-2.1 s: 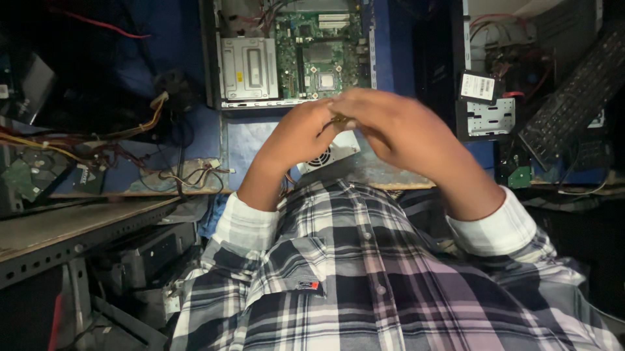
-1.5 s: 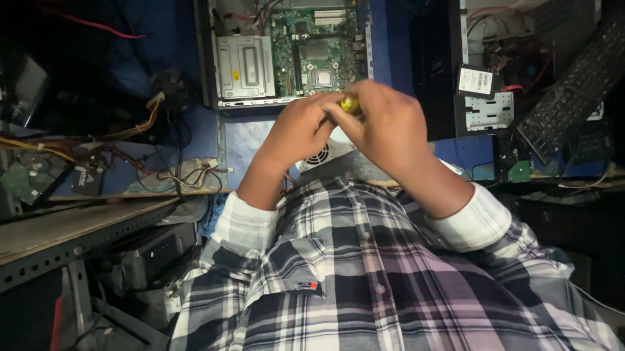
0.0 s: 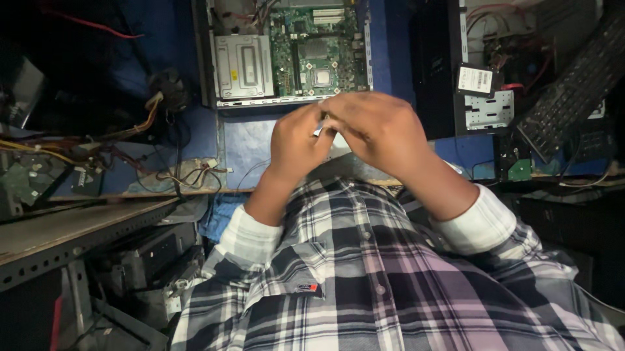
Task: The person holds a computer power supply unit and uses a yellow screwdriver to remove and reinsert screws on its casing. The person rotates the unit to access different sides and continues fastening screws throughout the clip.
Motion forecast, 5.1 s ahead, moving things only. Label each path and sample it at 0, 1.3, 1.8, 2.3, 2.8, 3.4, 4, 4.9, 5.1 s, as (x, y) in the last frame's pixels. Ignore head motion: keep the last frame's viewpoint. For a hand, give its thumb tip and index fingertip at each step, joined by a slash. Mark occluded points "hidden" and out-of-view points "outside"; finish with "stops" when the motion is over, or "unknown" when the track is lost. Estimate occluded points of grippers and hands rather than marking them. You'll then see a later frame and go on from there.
yellow screwdriver: (328, 116) (338, 126) (351, 121) hidden hidden hidden hidden hidden (353, 121)
grey power supply unit with cables: (337, 146) (327, 156) (329, 150) (329, 150) (323, 152) (328, 149) stops
left hand: (336, 124)/(332, 107) (323, 172)/(314, 136) (325, 168)/(315, 133) (329, 169)/(313, 134) stops
right hand: (328, 127)/(326, 106) (312, 145)/(328, 141) (314, 132)/(350, 130) (336, 143)/(343, 154) (323, 152)/(345, 158) (329, 119)/(339, 142) (319, 111)/(306, 98) (338, 86)/(329, 80) (323, 117)/(329, 125)

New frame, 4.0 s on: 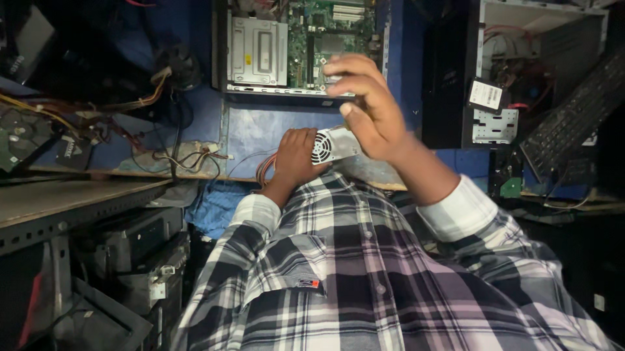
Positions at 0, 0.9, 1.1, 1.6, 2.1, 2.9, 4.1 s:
yellow screwdriver: hidden hidden (368, 120) (440, 146) (452, 169) (535, 183) (399, 152)
left hand: (329, 165)/(315, 129) (330, 165)/(314, 129) (329, 166)/(313, 127) (319, 166)/(307, 128) (331, 155)/(317, 120) (406, 114)/(407, 114) (284, 120)/(285, 113)
right hand: (344, 106)/(332, 91) (361, 83)/(351, 77) (340, 113)/(343, 122) (511, 163)/(474, 169) (474, 183)/(466, 195) (567, 208)/(539, 215) (547, 199)/(481, 182)

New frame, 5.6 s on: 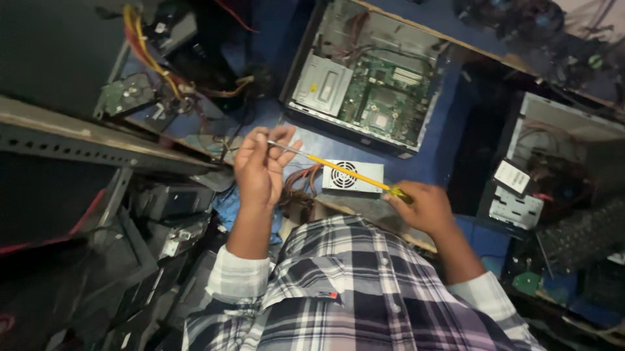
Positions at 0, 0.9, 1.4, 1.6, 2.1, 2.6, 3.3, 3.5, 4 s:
yellow screwdriver: (353, 175) (365, 185) (381, 176) (397, 179) (396, 195) (370, 214) (361, 217) (361, 217) (358, 213)
small metal screw: (267, 141) (285, 138) (288, 130) (302, 137) hidden hidden hidden hidden hidden
left hand: (260, 136)/(266, 133) (283, 138)/(292, 136) (285, 133)/(293, 128) (298, 139)/(306, 133) (319, 150)/(327, 147) (328, 184)/(336, 181) (333, 192)/(338, 187) stops
right hand: (385, 198)/(393, 190) (405, 216)/(403, 228) (425, 203)/(432, 193) (441, 211)/(453, 198) (422, 223)/(432, 212) (396, 243)/(387, 232) (388, 255)/(373, 236) (393, 251)/(375, 235) (382, 242)/(371, 230)

